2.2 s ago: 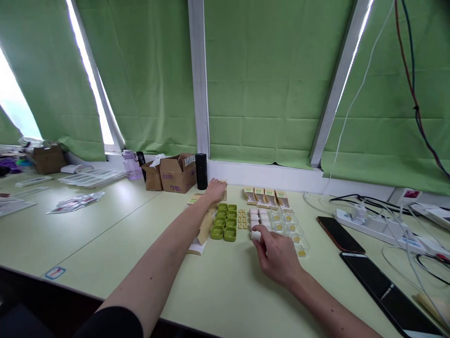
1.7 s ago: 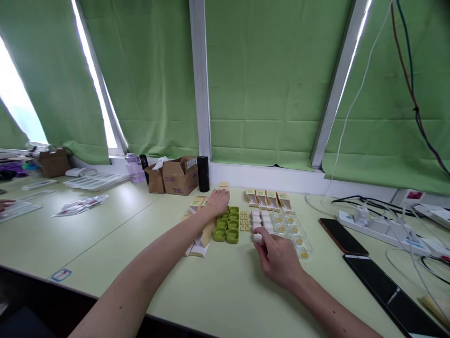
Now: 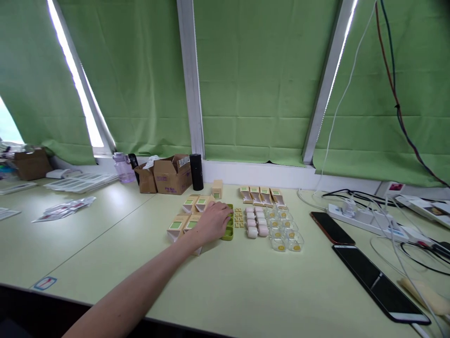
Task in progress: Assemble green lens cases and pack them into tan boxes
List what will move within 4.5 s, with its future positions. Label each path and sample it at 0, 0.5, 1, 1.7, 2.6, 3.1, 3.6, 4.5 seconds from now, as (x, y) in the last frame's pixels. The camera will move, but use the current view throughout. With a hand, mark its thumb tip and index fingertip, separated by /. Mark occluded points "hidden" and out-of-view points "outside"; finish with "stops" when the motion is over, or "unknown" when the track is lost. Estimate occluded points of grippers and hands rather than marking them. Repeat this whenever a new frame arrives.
green lens case base: (228, 234) (228, 234) (227, 234) (246, 216) (244, 217) (239, 221) (230, 207) (232, 209)
left hand: (228, 217)/(232, 217) (227, 239)/(226, 236) (224, 238)/(222, 243) (238, 221)/(244, 211) (241, 227)/(244, 209) (236, 224)/(245, 213) (230, 216)/(227, 201) (231, 217)/(230, 201)

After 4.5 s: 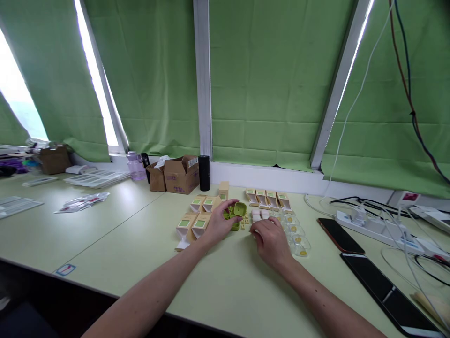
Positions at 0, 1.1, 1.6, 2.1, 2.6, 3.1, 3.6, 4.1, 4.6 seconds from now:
green lens case base: (240, 209) (248, 219) (249, 222) (250, 225) (250, 226) (250, 226) (250, 225) (250, 224) (255, 223)
left hand: (239, 217)/(238, 202) (249, 227)/(247, 212) (252, 231)/(250, 216) (254, 233)/(252, 218) (254, 235)/(252, 219) (255, 237)/(252, 220) (255, 237)/(253, 218) (255, 235)/(253, 216) (247, 221)/(247, 222)
right hand: (258, 230)/(251, 233) (256, 222)/(257, 218) (259, 225)/(253, 221) (259, 225)/(254, 226) (258, 226)/(253, 227) (257, 226)/(252, 228) (257, 229)/(251, 225) (259, 234)/(252, 214) (262, 231)/(256, 216)

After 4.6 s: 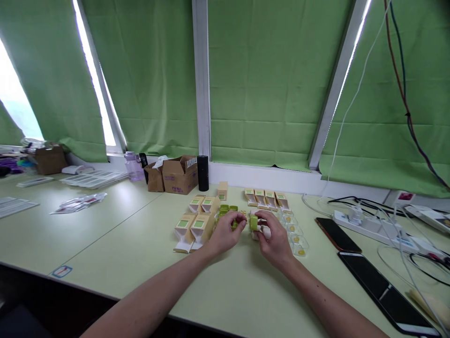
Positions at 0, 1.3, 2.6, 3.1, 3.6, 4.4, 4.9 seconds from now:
left hand: (246, 221)/(246, 222) (248, 222)/(246, 226) (245, 224)/(246, 211) (248, 228)/(253, 215) (247, 228)/(251, 215) (246, 227)/(250, 213) (247, 226)/(249, 210)
right hand: (260, 231)/(254, 216) (258, 231)/(253, 217) (262, 228)/(256, 211) (258, 231)/(250, 222) (257, 229)/(247, 220) (257, 229)/(246, 222) (257, 229)/(249, 216)

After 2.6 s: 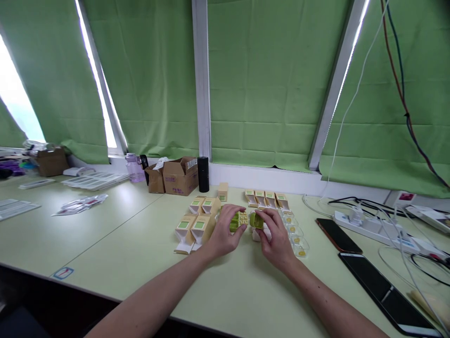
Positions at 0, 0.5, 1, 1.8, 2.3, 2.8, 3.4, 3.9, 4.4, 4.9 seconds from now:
green lens case base: (256, 221) (252, 223) (250, 223) (250, 221) (250, 220) (249, 218) (255, 222) (244, 213) (241, 208) (242, 209)
small pale yellow plastic ring: hidden (252, 223) (251, 223) (250, 222) (250, 221) hidden hidden hidden (241, 209) (242, 210)
left hand: (245, 225)/(246, 212) (248, 229)/(253, 216) (247, 229)/(251, 216) (246, 228)/(251, 214) (247, 227)/(249, 211) (246, 217)/(245, 220) (245, 227)/(251, 210) (245, 220)/(243, 206) (240, 214)/(238, 201) (241, 215)/(240, 202)
right hand: (262, 229)/(256, 212) (259, 232)/(250, 223) (257, 230)/(247, 221) (257, 230)/(247, 223) (257, 230)/(249, 217) (259, 231)/(254, 214) (258, 229)/(255, 214) (266, 222)/(263, 214) (261, 237)/(256, 231) (261, 239)/(257, 233)

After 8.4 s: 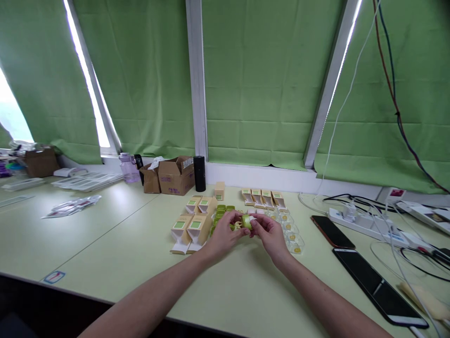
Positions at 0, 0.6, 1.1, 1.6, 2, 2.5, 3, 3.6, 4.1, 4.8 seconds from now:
left hand: (250, 229)/(244, 221) (248, 228)/(246, 212) (248, 221)/(250, 213) unknown
right hand: (251, 220)/(250, 217) (250, 219)/(253, 219) (250, 229)/(247, 216) (251, 228)/(246, 218) (250, 227)/(244, 216) (250, 228)/(243, 216) (252, 229)/(245, 218) (251, 228)/(244, 217) (251, 229)/(247, 212) (253, 224)/(255, 212)

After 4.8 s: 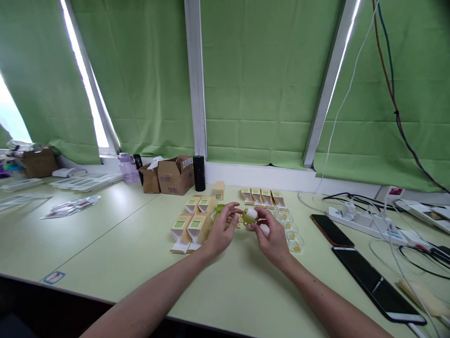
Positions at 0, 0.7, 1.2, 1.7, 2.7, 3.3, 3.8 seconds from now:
green lens case base: (248, 218) (247, 221) (246, 216) (235, 201) (228, 200) (230, 203) (232, 206)
white lens case insert: (252, 214) (253, 216) (253, 217) (241, 203) (233, 200) (236, 204) (238, 208)
clear cover with yellow sticker: (297, 246) (297, 246) (297, 246) (297, 246) (267, 219) (250, 216) (250, 222)
left hand: (239, 216)/(240, 207) (243, 226)/(250, 213) (247, 223)/(245, 210) (237, 198)/(238, 209) (227, 198)/(230, 205) (229, 201)/(232, 209) (233, 205)/(235, 210)
right hand: (253, 223)/(254, 211) (255, 216)/(249, 220) (260, 214)/(254, 224) (272, 211)/(271, 213) (271, 218)/(272, 210) (251, 217)/(253, 208) (244, 231)/(251, 213)

